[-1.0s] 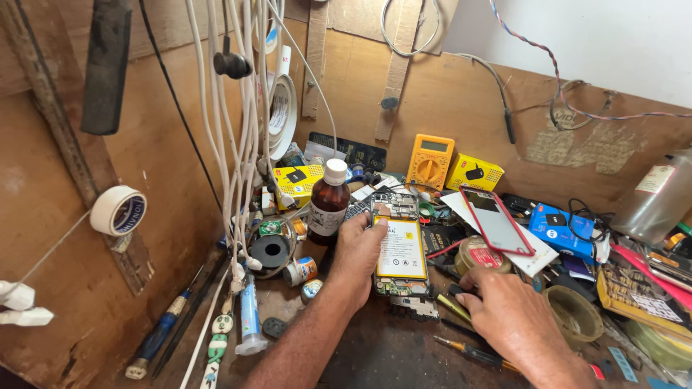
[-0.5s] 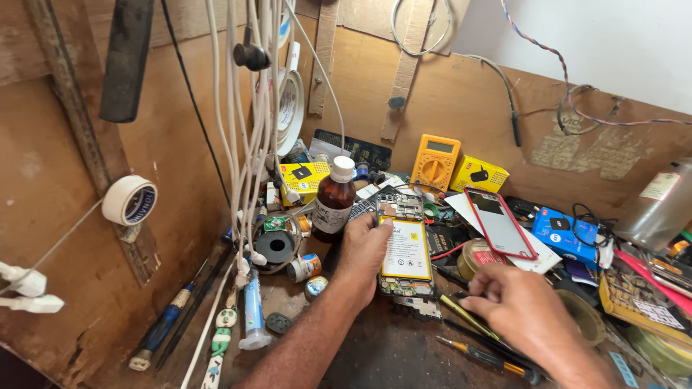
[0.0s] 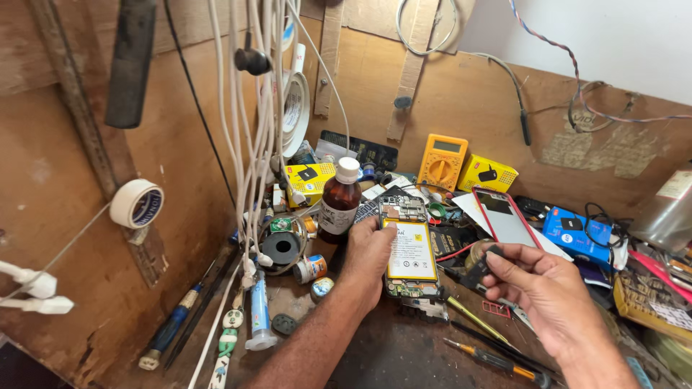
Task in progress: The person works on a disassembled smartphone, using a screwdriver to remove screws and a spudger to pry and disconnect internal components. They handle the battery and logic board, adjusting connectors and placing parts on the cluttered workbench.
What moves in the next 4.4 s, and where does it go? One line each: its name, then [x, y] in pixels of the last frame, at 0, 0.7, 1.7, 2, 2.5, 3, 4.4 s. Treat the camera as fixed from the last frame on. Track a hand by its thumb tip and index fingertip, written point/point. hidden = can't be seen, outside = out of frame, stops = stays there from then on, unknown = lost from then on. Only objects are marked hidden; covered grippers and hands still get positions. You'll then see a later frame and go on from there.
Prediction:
opened smartphone with yellow-edged battery: [409, 249] [410, 251] [407, 235] [409, 235] [408, 237] [416, 236] [437, 287]
small black plastic phone speaker cover: [481, 268] [488, 252] [441, 261] [426, 271] [424, 274] [432, 273] [468, 244]
left hand: [394, 225]/[403, 223] [394, 229]/[404, 226] [397, 230]/[399, 214] [399, 228]/[400, 215] [408, 240]/[404, 218] [418, 256]/[417, 220] [441, 258]/[446, 251]
right hand: [496, 260]/[489, 251] [496, 283]/[501, 278] [469, 261]/[466, 252] [454, 264]/[452, 259] [449, 267]/[451, 263] [454, 263]/[458, 259] [454, 237]/[450, 229]

